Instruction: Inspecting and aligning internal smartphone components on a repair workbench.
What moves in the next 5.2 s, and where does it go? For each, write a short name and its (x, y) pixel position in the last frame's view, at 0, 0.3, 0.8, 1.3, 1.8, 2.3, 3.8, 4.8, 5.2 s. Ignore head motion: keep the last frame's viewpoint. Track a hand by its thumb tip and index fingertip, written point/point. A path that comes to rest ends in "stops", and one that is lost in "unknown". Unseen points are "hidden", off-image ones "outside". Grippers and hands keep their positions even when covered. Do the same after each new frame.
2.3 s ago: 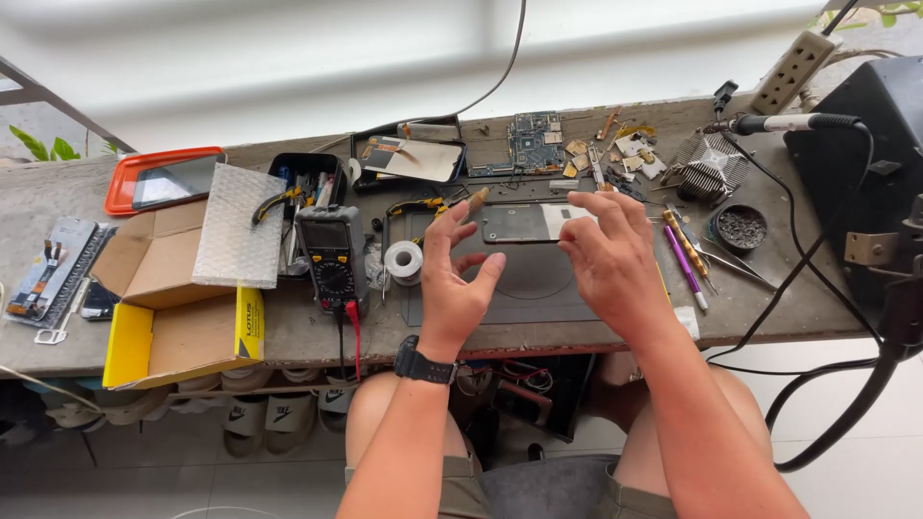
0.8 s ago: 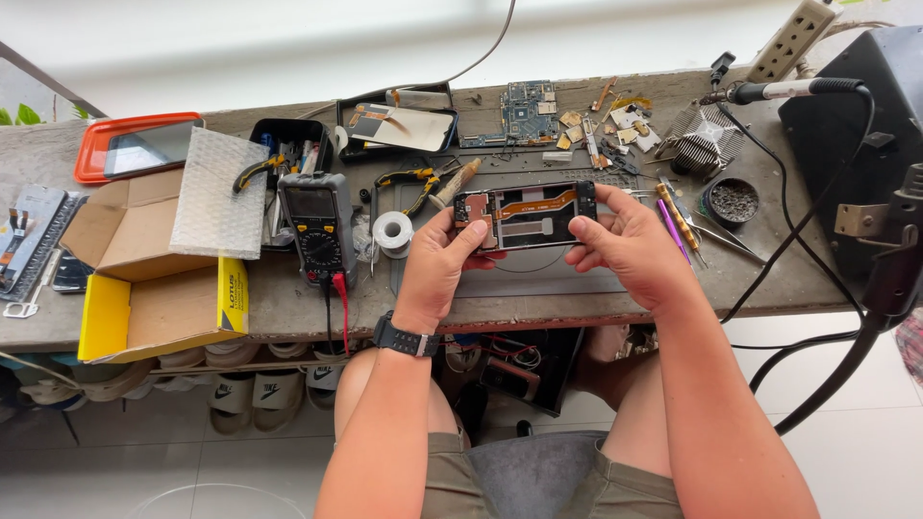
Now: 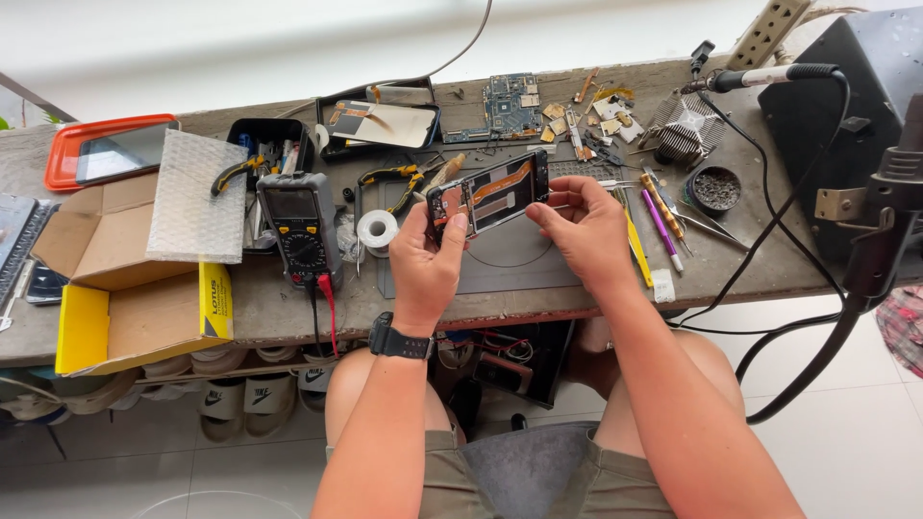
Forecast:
opened smartphone chassis: (487, 195) (488, 198) (476, 200) (454, 186) (424, 176) (423, 177) (449, 183) stops
silver tweezers: (617, 185) (617, 185) (617, 185) (617, 185) (617, 185) (617, 185) (555, 219) (551, 236) (551, 236)
left hand: (460, 214)/(458, 212) (457, 217)/(455, 213) (444, 217)/(444, 214) (422, 210)/(424, 210) (396, 208)/(400, 210) (397, 210)/(400, 211) (418, 208)/(420, 208) stops
right hand: (529, 208)/(550, 186) (531, 200)/(550, 195) (536, 204)/(542, 199) (545, 204)/(545, 201) (589, 190)/(585, 187) (596, 180)/(595, 177) (572, 222)/(581, 215) (547, 136)/(554, 139) (547, 214)/(556, 214)

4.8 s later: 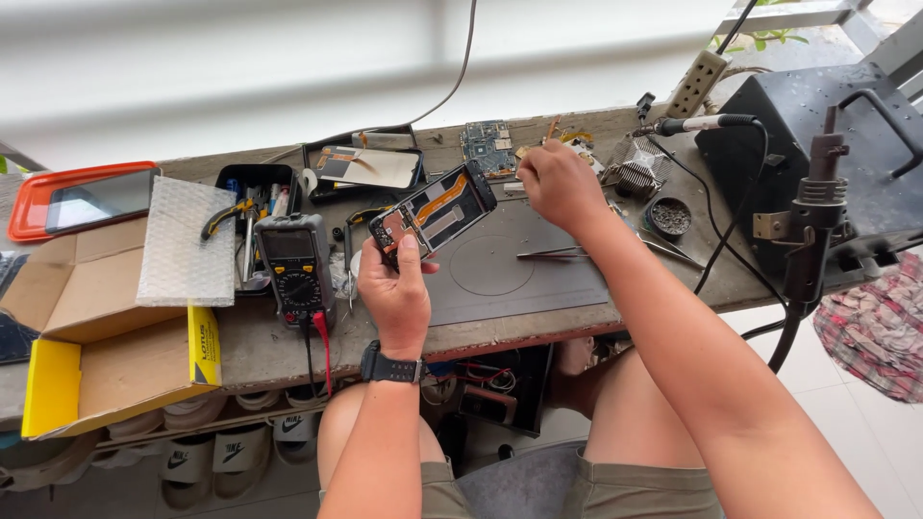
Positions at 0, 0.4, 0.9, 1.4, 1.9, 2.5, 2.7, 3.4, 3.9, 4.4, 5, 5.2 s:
opened smartphone chassis: (433, 213) (435, 214) (429, 214) (427, 214) (433, 214) (454, 210) (470, 215) (485, 234) stops
silver tweezers: (552, 254) (552, 254) (552, 254) (552, 254) (552, 254) (532, 248) (531, 243) hidden hidden hidden hidden hidden
left hand: (405, 238)/(408, 238) (408, 237)/(410, 237) (402, 237)/(404, 237) (399, 235)/(403, 235) (406, 235)/(409, 235) (422, 233)/(421, 225) (431, 236)/(433, 227) (443, 238)/(445, 232) (430, 235)/(444, 232) (440, 241)/(445, 242) stops
right hand: (521, 171)/(527, 174) (526, 241)/(535, 241) (508, 231)/(523, 234) (486, 247)/(501, 250) (549, 205)/(556, 204) (543, 248)/(547, 243) (547, 221)/(546, 206) (541, 236)/(534, 223) (538, 241)/(529, 230) stops

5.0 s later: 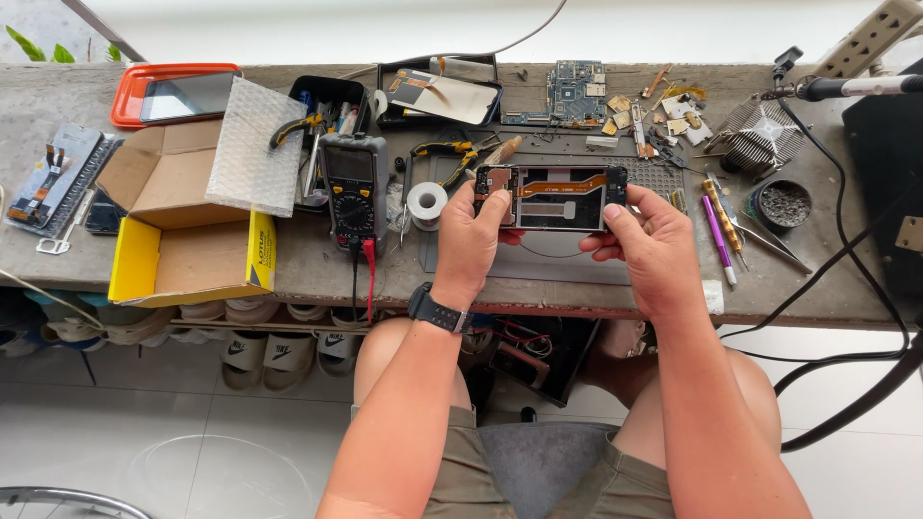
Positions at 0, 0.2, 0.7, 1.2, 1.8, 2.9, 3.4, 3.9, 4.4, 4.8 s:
opened smartphone chassis: (551, 199) (551, 199) (550, 199) (555, 197) (557, 189) (532, 185) (533, 183) (532, 182) (533, 177) (524, 181)
left hand: (501, 192)/(505, 191) (503, 194)/(506, 191) (502, 195)/(506, 189) (509, 193)/(509, 186) (507, 193)/(500, 163) (527, 192)/(509, 188) (527, 191)/(501, 179) (527, 196)/(502, 173) (528, 197)/(500, 167) (521, 197)/(491, 164)
right hand: (611, 208)/(607, 191) (611, 208)/(607, 191) (612, 209)/(607, 192) (613, 204)/(611, 184) (615, 208)/(617, 187) (531, 238)/(552, 214) (528, 239)/(548, 214) (527, 240)/(546, 220) (523, 243)/(542, 225) (522, 248)/(536, 232)

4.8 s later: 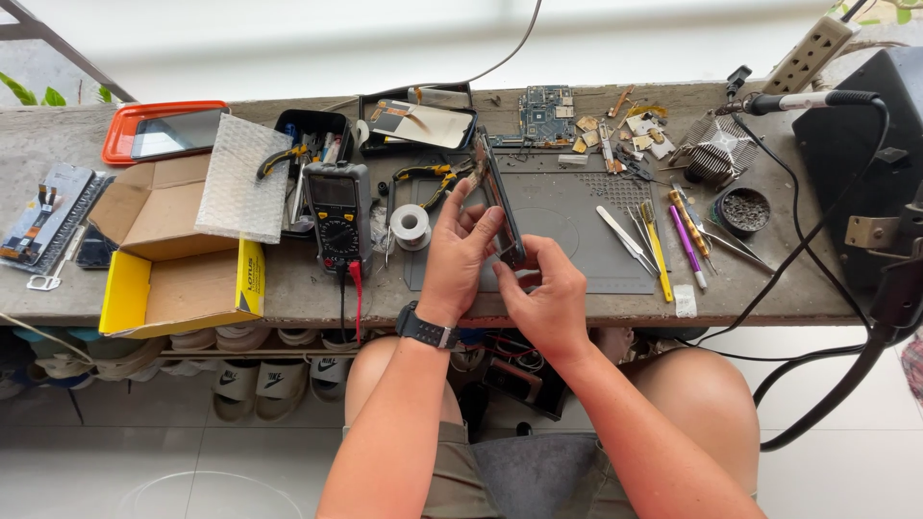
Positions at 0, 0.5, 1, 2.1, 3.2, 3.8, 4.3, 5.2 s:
opened smartphone chassis: (499, 199) (525, 236) (540, 242) (540, 243) (499, 207) (516, 199) (512, 211) (510, 206)
left hand: (497, 213)/(468, 184) (525, 236)/(518, 196) (540, 248)/(530, 200) (539, 250)/(529, 200) (496, 210)/(495, 187) (511, 212)/(527, 210) (473, 194)/(528, 210) (507, 212)/(522, 217)
right hand: (500, 262)/(512, 246) (589, 216)/(574, 208) (580, 224)/(588, 220) (578, 225)/(587, 225) (494, 265)/(514, 217) (510, 248)/(526, 212) (513, 247)/(525, 217) (497, 262)/(538, 218)

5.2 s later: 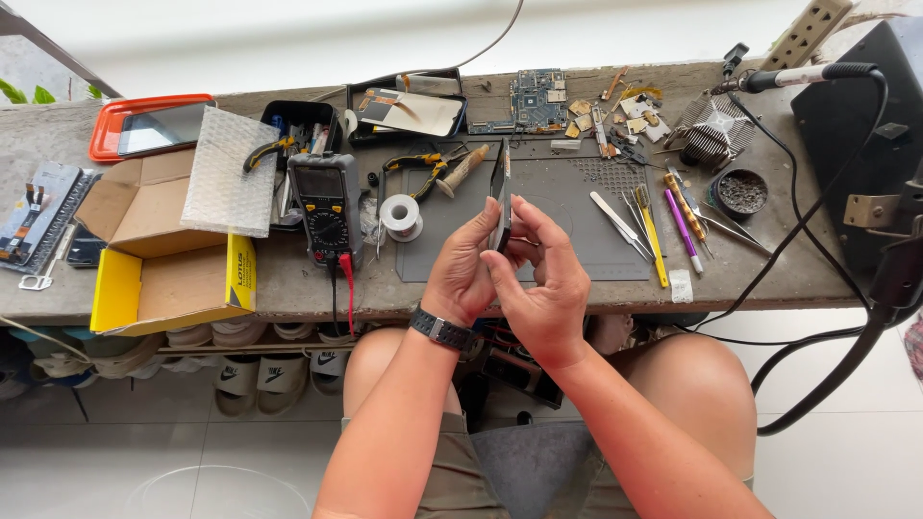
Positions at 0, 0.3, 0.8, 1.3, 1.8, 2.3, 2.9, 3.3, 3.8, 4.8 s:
opened smartphone chassis: (502, 195) (503, 191) (503, 190) (485, 202) (491, 201) (493, 211) (489, 216) (489, 219) (481, 213) (481, 238)
left hand: (499, 201)/(515, 206) (502, 198)/(521, 207) (505, 196)/(527, 202) (476, 186)/(505, 204) (482, 190)/(505, 179) (486, 202)/(504, 176) (483, 203)/(504, 175) (482, 205)/(503, 175) (469, 194)/(482, 178) (475, 197)/(483, 184)
right hand: (489, 253)/(529, 206) (499, 243)/(547, 199) (506, 237)/(548, 194) (501, 251)/(528, 209) (483, 262)/(518, 207) (489, 269)/(505, 205) (486, 274)/(500, 211) (485, 274)/(499, 212) (508, 242)/(522, 199) (495, 218)/(487, 207)

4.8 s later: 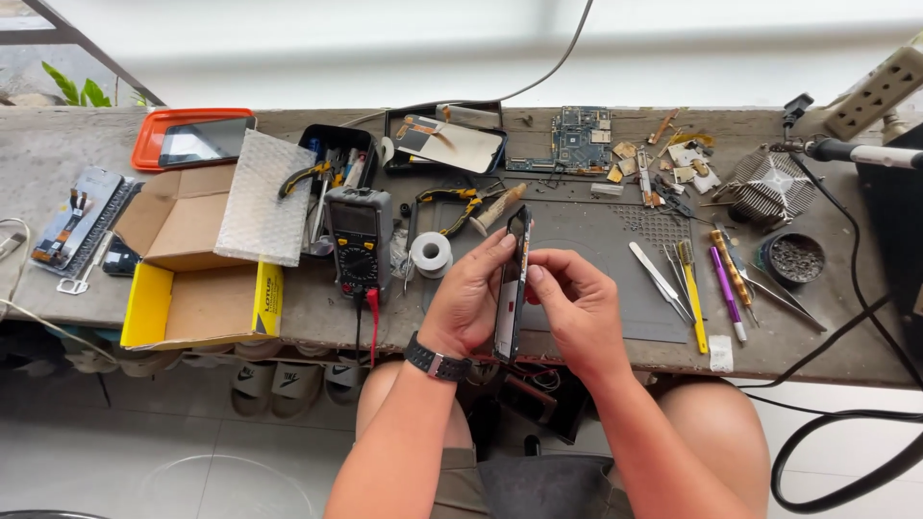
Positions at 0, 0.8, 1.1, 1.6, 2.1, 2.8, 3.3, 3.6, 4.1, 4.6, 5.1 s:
opened smartphone chassis: (513, 283) (502, 265) (496, 262) (506, 261) (518, 258) (524, 249) (535, 265) (534, 267) (532, 266) (533, 279) (531, 293)
phone display panel with pale backing: (448, 143) (448, 143) (448, 143) (448, 143) (448, 143) (448, 143) (448, 143) (444, 141) (452, 116) (607, 166) (611, 201)
left hand: (510, 238)/(518, 223) (485, 222)/(500, 208) (483, 222)/(504, 207) (494, 225)/(502, 226) (498, 226)/(497, 212) (516, 239)/(523, 230) (533, 245)/(536, 241) (532, 248)/(538, 247) (529, 247)/(536, 246) (526, 273)/(536, 256) (525, 272)/(513, 255)
right hand: (531, 268)/(524, 256) (523, 284)/(514, 273) (506, 298)/(502, 282) (510, 286)/(507, 270) (544, 263)/(541, 248) (566, 247)/(565, 237) (458, 164)/(462, 139) (451, 165)/(458, 133) (476, 141)/(474, 132) (622, 210)/(613, 194) (632, 238)/(621, 222)

